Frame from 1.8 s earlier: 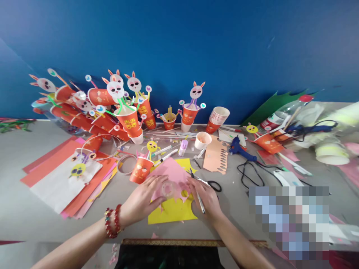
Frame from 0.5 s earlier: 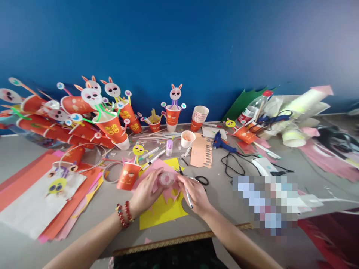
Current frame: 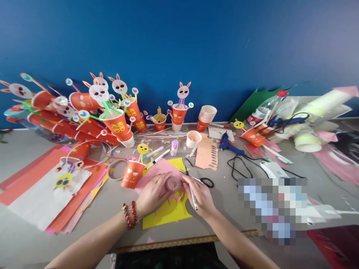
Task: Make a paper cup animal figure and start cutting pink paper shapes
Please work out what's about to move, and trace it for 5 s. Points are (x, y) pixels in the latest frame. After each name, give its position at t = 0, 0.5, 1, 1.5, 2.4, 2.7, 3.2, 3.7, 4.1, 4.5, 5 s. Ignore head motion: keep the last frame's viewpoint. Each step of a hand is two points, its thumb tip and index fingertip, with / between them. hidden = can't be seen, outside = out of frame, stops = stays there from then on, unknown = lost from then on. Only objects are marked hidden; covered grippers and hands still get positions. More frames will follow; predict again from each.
slim black and clear pen: (193, 197) (193, 197) (193, 196) (193, 195) (193, 194) (193, 195) (197, 194) (187, 185) (185, 191) (183, 192) (182, 179)
right hand: (186, 185)/(180, 177) (186, 184)/(180, 177) (185, 183)/(179, 176) (185, 183)/(179, 176) (185, 182)/(179, 176) (185, 183)/(179, 176) (186, 185)/(180, 177) (179, 184)/(179, 188) (179, 187)/(177, 191) (177, 189)/(176, 193) (177, 183)/(178, 187)

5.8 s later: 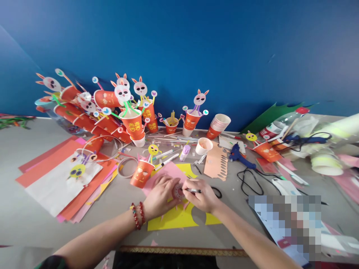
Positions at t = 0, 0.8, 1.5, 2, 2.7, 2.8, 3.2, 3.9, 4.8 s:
pink paper sheet with cut-outs: (169, 173) (170, 173) (170, 174) (172, 179) (175, 178) (175, 177) (180, 186) (180, 186) (176, 182)
small clear tape roll: (178, 192) (177, 192) (177, 193) (180, 191) (178, 185) (180, 189) (202, 173) (216, 165) (217, 165)
slim black and clear pen: (192, 191) (186, 192) (184, 179) (203, 182) (206, 201) (204, 203) (222, 175) (207, 181) (201, 167)
left hand: (180, 198)/(181, 180) (180, 199)/(181, 180) (180, 200)/(180, 181) (179, 199)/(180, 180) (176, 192)/(174, 172) (178, 197)/(177, 176) (177, 195)/(178, 175) (173, 191)/(181, 182) (170, 203)/(184, 185)
right hand: (186, 190)/(187, 195) (185, 191)/(184, 193) (182, 184)/(183, 188) (195, 179)/(191, 181) (191, 195)/(190, 181) (189, 196)/(189, 182) (210, 174)/(210, 169) (205, 176)/(195, 170) (192, 200)/(187, 198)

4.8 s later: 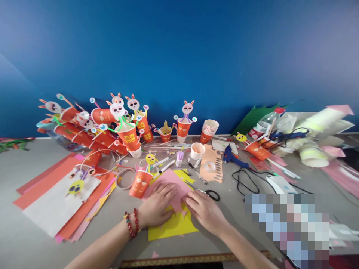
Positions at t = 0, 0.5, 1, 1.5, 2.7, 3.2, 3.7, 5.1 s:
pink paper sheet with cut-outs: (173, 188) (172, 210) (185, 221) (177, 214) (183, 210) (179, 211) stops
white marker with teal end: (161, 162) (161, 162) (161, 162) (161, 162) (161, 162) (156, 165) (158, 157) (212, 185)
teal marker cap: hidden hidden hidden hidden hidden hidden (154, 160) (164, 219)
left hand: (169, 210)/(181, 191) (168, 192)/(173, 183) (173, 199)/(174, 180) (174, 200)/(174, 191) (170, 243)/(180, 218) (174, 244)/(180, 218) (170, 243)/(180, 216) (165, 219)/(166, 220)
right hand: (190, 204)/(185, 203) (202, 203)/(193, 203) (197, 195)/(194, 184) (186, 189)/(180, 177) (189, 191)/(183, 190) (161, 162)/(161, 164) (161, 152)/(160, 155) (201, 178)/(202, 186)

